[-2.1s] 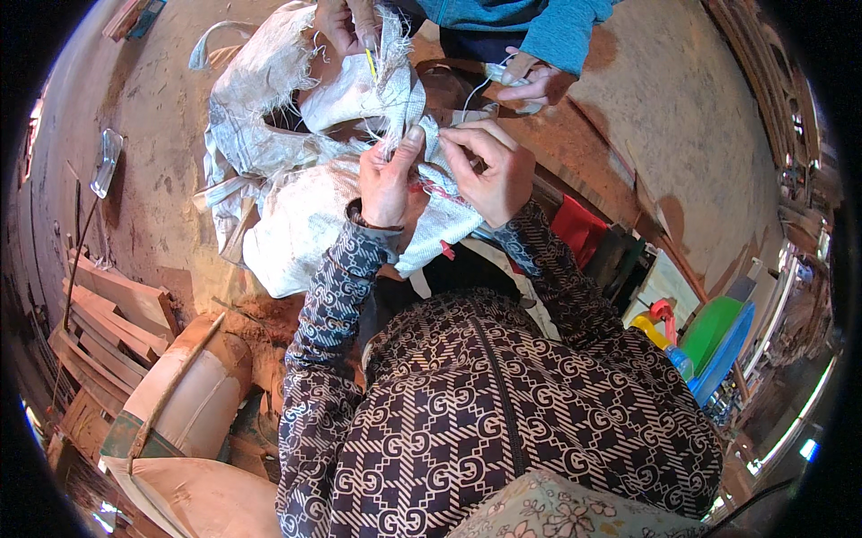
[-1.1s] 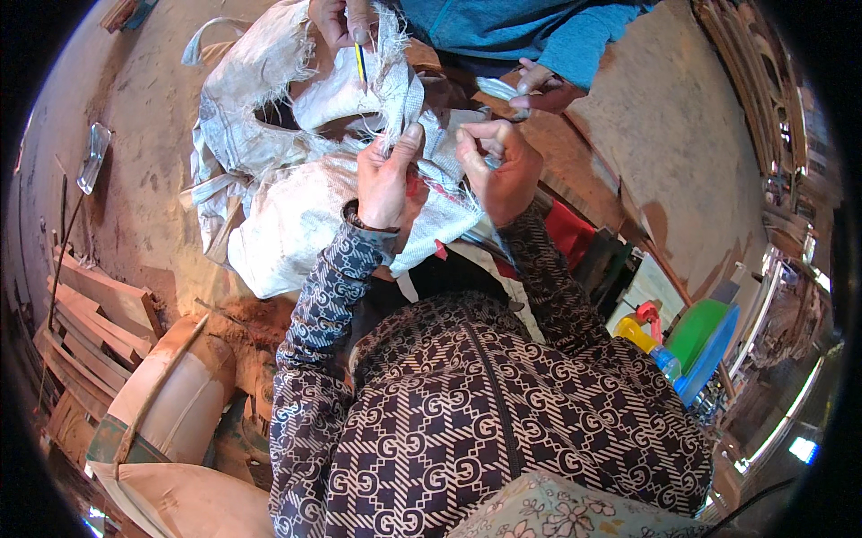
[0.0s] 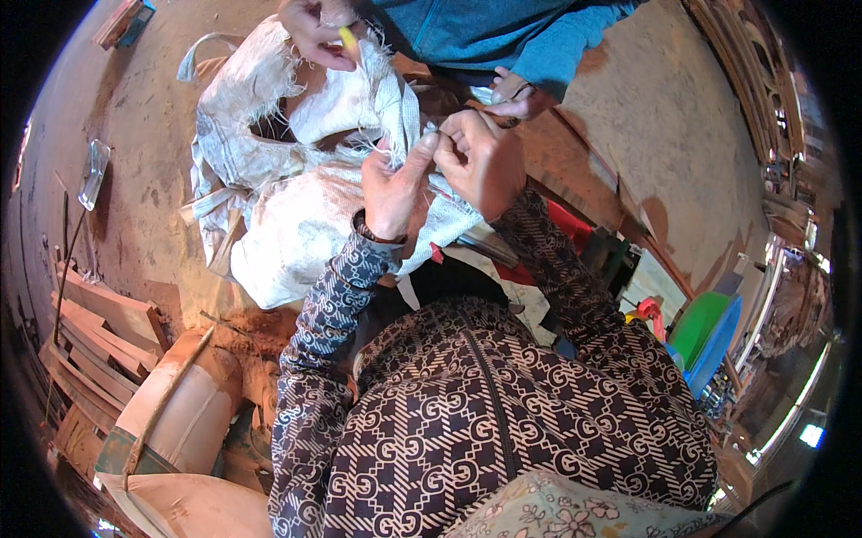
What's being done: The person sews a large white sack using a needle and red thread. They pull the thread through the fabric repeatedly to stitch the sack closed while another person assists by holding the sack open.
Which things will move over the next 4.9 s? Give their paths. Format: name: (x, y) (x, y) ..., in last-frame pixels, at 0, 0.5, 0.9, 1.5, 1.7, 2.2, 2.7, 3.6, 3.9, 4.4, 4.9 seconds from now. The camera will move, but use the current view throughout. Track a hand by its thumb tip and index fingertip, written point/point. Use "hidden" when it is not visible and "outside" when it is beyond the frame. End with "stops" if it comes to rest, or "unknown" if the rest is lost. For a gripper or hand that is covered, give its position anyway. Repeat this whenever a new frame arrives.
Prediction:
large white woven sack: (312, 175) (315, 173) (319, 170) (296, 173) (293, 177) (294, 175) (299, 170) (302, 176) stops
red thread with needle: hidden hidden hidden hidden hidden hidden (428, 202) (437, 128) (445, 127) (455, 108) (461, 119)
left hand: (424, 135)/(429, 136) (419, 135)/(426, 125) (403, 143)/(403, 122) (382, 153)/(382, 134) (383, 154)/(385, 135) (393, 155)/(391, 134) (412, 149)/(409, 137) (416, 147)/(418, 132) stops
right hand: (442, 135)/(451, 130) (460, 153)/(466, 141) (448, 159)/(449, 149) (418, 150)/(408, 132) (420, 151)/(417, 139) (430, 152)/(423, 141) (432, 138)/(441, 134) (446, 130)/(446, 127) (451, 128)/(448, 122) (443, 125)/(442, 126) (441, 128)/(443, 127)

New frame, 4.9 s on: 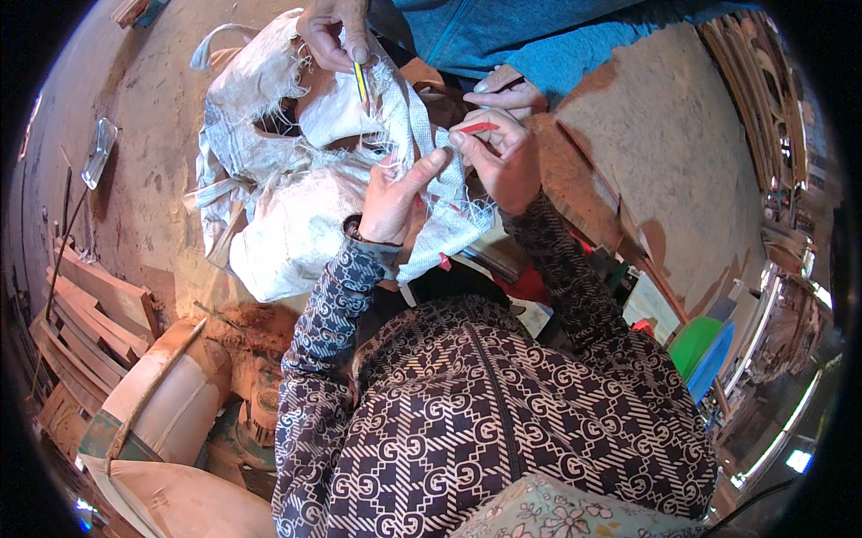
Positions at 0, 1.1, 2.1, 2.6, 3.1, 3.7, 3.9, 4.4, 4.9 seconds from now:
large white woven sack: (317, 171) (316, 173) (313, 180) (319, 168) (322, 166) (334, 149) (320, 151) (317, 167) (314, 168)
red thread with needle: (477, 128) (502, 108) (508, 125) (447, 155) (439, 169) (424, 188) (400, 208) (403, 205) (423, 144)
left hand: (433, 156)/(434, 139) (423, 151)/(423, 144) (426, 157)/(436, 148) (442, 139)/(454, 135) (452, 138)/(456, 131) (412, 128)/(427, 119) (429, 118)/(429, 126) (398, 135)/(406, 140) (407, 138)/(412, 139)
right hand: (456, 136)/(458, 135) (469, 128)/(462, 127) (441, 169)/(465, 133) (491, 126)/(490, 120) (494, 126)/(484, 119) (426, 195)/(432, 136) (411, 199)/(407, 171) (444, 153)/(444, 137) (436, 145)/(439, 138)

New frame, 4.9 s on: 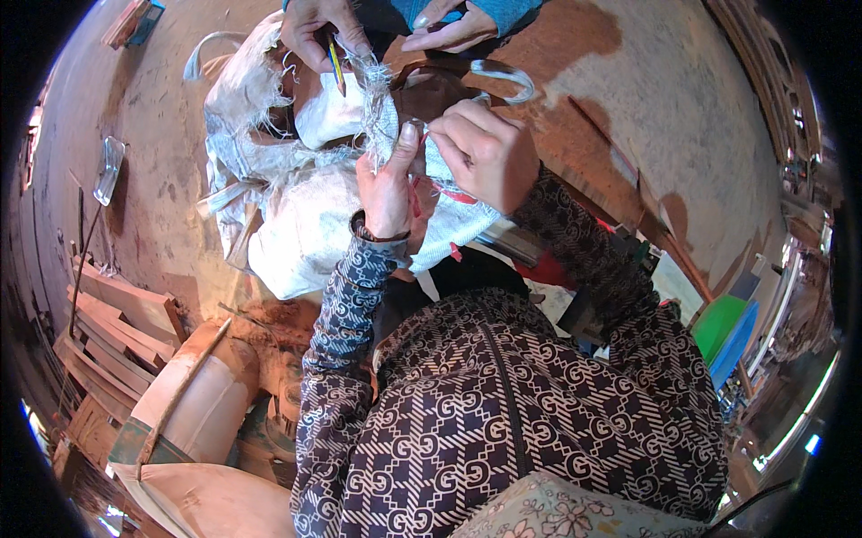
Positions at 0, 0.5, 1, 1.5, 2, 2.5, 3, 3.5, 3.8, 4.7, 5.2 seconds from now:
large white woven sack: (315, 172) (316, 177) (315, 192) (303, 200) (300, 203) (306, 198) (302, 193) (304, 186) (306, 191) (308, 186) (319, 199)
red thread with needle: (424, 137) (463, 144) (434, 169) (445, 206) (433, 212) (497, 138) (514, 106) (510, 109) (509, 121) (542, 102) (512, 114)
left hand: (408, 132)/(413, 132) (393, 130)/(401, 123) (394, 136)/(391, 131) (380, 148)/(377, 136) (384, 151)/(384, 138) (394, 144)/(403, 135) (382, 140)/(410, 133) (393, 144)/(404, 133) (407, 164)/(416, 149) (404, 170)/(413, 155) (425, 199)/(432, 181)
right hand: (439, 137)/(441, 130) (446, 119)/(438, 119) (431, 141)/(427, 127) (434, 149)/(428, 131) (414, 144)/(409, 121) (425, 137)/(425, 130) (445, 119)/(441, 127) (425, 135)/(428, 133) (429, 126)/(434, 123) (434, 148)/(439, 134) (450, 125)/(448, 142)

